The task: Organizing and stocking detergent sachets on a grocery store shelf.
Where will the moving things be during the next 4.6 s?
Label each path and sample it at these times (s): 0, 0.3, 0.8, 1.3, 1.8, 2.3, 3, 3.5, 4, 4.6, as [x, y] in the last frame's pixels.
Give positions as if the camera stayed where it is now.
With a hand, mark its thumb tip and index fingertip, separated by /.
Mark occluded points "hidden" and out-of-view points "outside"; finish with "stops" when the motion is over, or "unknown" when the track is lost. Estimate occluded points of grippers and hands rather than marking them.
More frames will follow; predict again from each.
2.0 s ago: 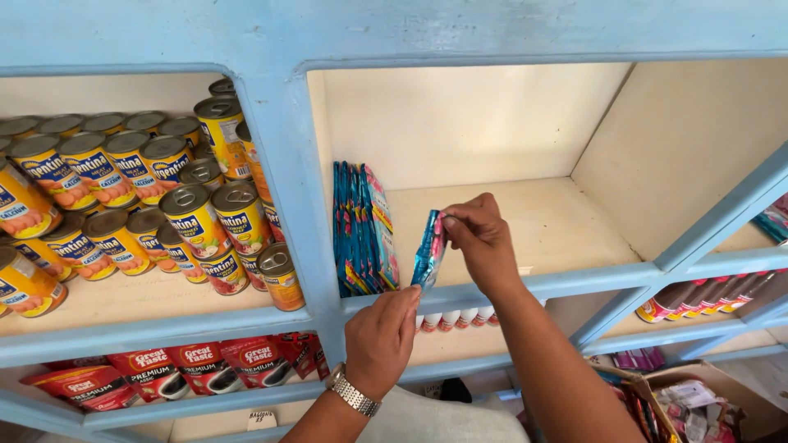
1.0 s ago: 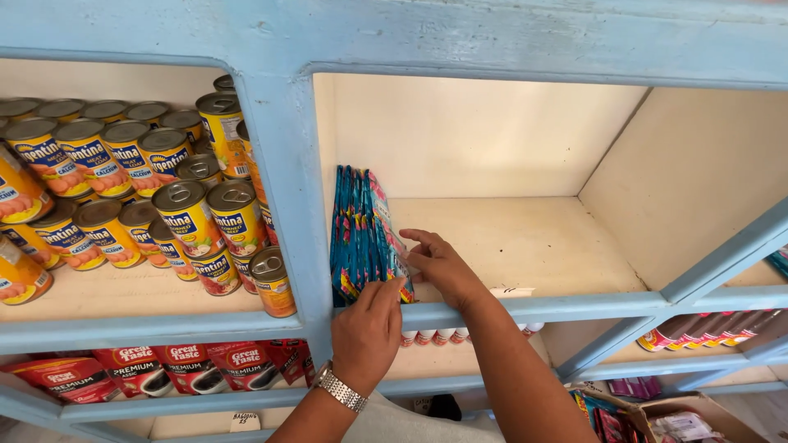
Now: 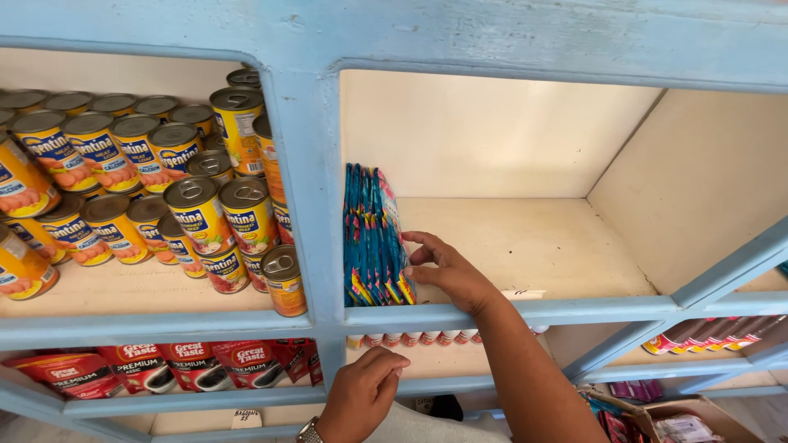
left hand: [396, 371]/[402, 364] [392, 389]/[400, 380] [397, 423]/[404, 418] [398, 436]/[405, 432] outside/[406, 442] outside outside outside stops
right hand: [409, 272]/[401, 239] [412, 270]/[407, 238] [404, 270]/[398, 236] [409, 269]/[402, 235] [412, 269]/[404, 234] [414, 259]/[409, 232] [423, 246]/[412, 230] [419, 249]/[407, 235] [419, 247]/[408, 234] [422, 246]/[416, 227]

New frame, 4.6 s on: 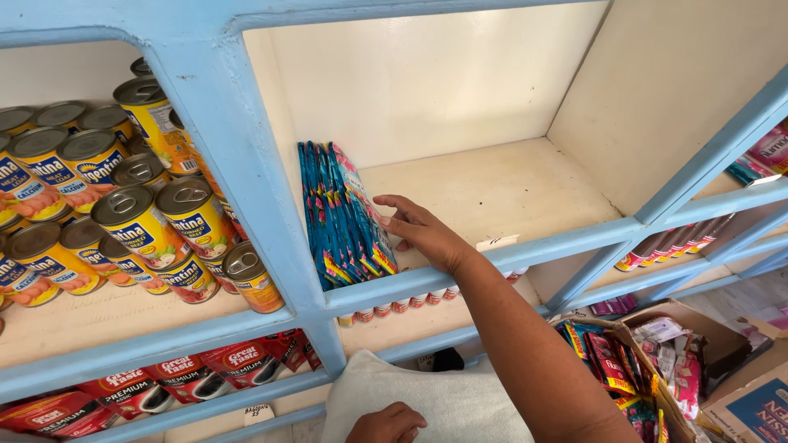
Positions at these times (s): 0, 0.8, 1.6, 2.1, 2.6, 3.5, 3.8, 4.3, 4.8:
teal floral Downy twin sachet: hidden hidden hidden hidden hidden [572, 327] [557, 350] [535, 356] [485, 378]
left hand: [414, 431]/[418, 427] [414, 432]/[418, 428] [412, 434]/[417, 429] outside/[411, 434] [415, 436]/[425, 427] [414, 435]/[422, 427] [416, 434]/[423, 428] [414, 423]/[420, 415] [433, 430]/[437, 402]
right hand: [380, 218]/[373, 200] [384, 216]/[379, 196] [388, 214]/[383, 193] [586, 299]/[583, 294] [605, 357]/[605, 351] [578, 343]/[575, 339] [616, 338]/[614, 334] [579, 343]/[569, 341] [529, 344]/[519, 341]

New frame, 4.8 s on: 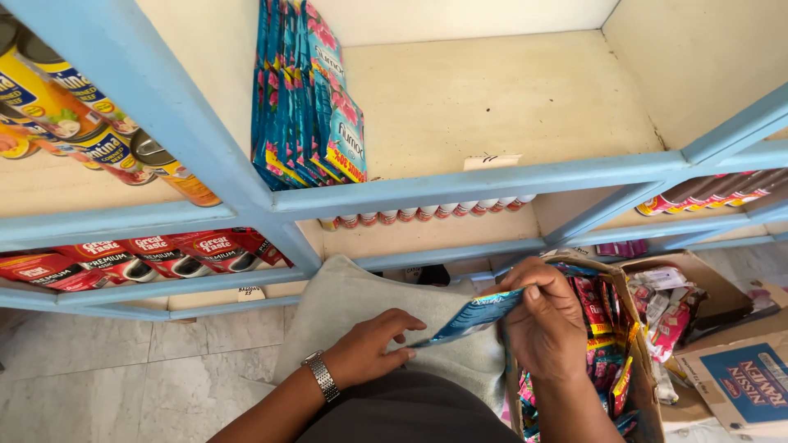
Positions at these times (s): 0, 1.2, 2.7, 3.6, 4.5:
teal floral Downy twin sachet: [474, 316] [399, 318] [407, 297] [404, 242] [385, 128]
left hand: [412, 354]/[421, 329] [393, 328]/[406, 296] [373, 308]/[378, 309] [356, 278]/[367, 255] [374, 188]/[381, 168]
right hand: [534, 289]/[522, 284] [438, 306]/[439, 274] [428, 290]/[422, 279] [436, 223]/[424, 211] [392, 76]/[381, 77]

